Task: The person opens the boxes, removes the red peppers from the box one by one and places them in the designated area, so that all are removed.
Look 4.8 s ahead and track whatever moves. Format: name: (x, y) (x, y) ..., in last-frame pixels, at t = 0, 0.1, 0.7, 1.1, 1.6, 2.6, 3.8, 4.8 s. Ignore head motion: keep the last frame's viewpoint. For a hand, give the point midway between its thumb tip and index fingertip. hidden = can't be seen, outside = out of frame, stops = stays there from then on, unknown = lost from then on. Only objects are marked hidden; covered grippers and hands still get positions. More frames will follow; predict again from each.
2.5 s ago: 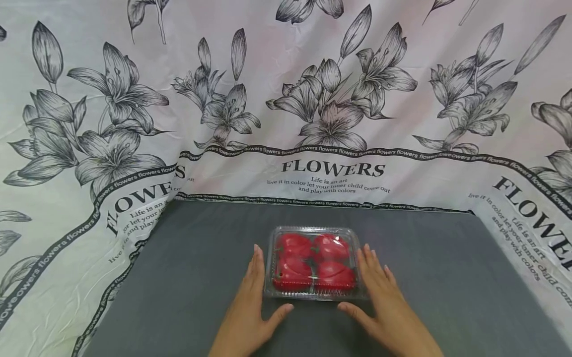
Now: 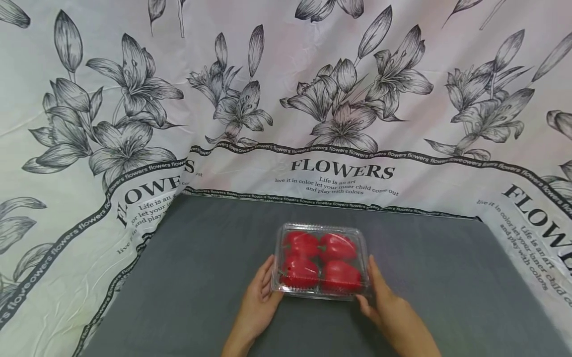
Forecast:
right hand: (367, 277) (368, 277) (374, 276) (378, 264) (383, 229) (347, 270) (341, 279) (335, 286)

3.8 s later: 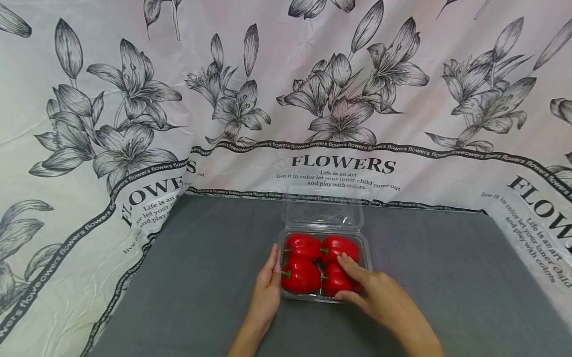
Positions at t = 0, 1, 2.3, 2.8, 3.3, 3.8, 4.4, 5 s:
right hand: (341, 275) (336, 282) (344, 280) (348, 278) (352, 277) (355, 275) (357, 273) (361, 270)

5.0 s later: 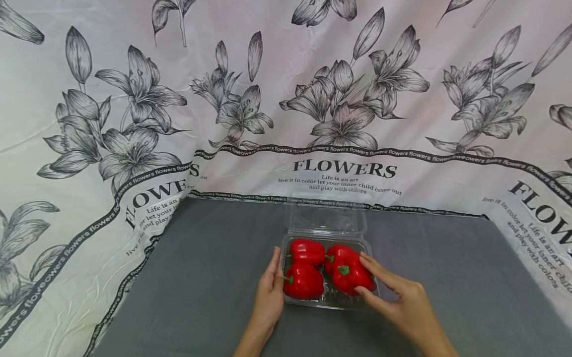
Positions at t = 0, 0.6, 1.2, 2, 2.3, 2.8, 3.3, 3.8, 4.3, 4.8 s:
red bell pepper: (352, 277) (365, 266) (375, 259) (382, 252) (386, 251) (389, 249) (392, 248) stops
right hand: (363, 274) (375, 267) (384, 261) (390, 254) (394, 252) (397, 250) (400, 247) (400, 247) stops

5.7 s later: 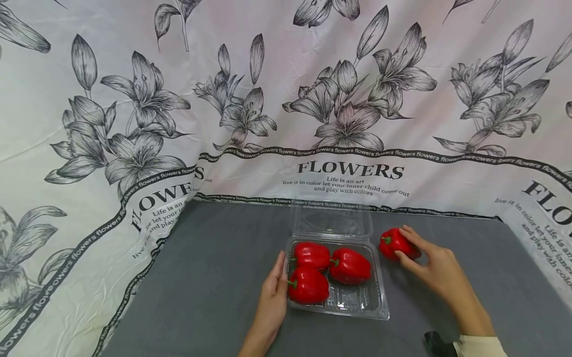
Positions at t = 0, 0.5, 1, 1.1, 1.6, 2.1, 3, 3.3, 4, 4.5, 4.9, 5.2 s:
right hand: (402, 241) (401, 241) (399, 242) (399, 242) (399, 241) (401, 239) (386, 238) (375, 243) (358, 250) (352, 255) (349, 258) (347, 261)

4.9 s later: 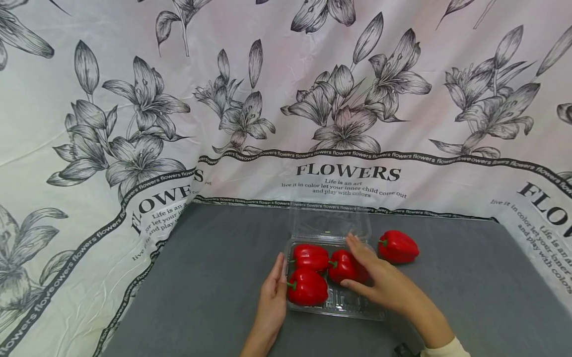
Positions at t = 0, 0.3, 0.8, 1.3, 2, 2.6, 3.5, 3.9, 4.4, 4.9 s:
red bell pepper: (349, 268) (349, 268) (349, 268) (349, 268) (349, 268) (348, 267) (348, 266) (349, 265) (350, 262) (355, 258)

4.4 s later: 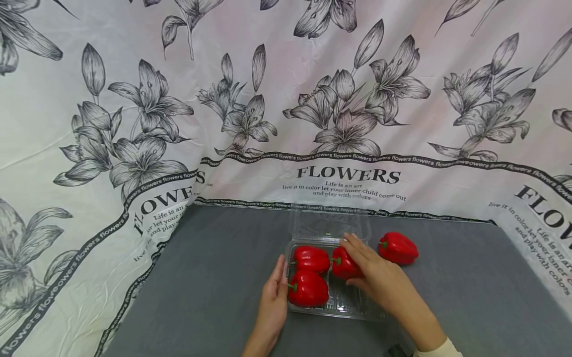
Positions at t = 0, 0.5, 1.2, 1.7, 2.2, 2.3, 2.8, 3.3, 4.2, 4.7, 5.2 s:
red bell pepper: (351, 263) (356, 259) (361, 253) (368, 250) (375, 248) (377, 248) (384, 245) (391, 245) (409, 244) (417, 244) (426, 247)
right hand: (347, 261) (352, 259) (358, 254) (366, 250) (372, 249) (373, 248) (379, 245) (388, 244) (406, 242) (416, 242) (423, 244)

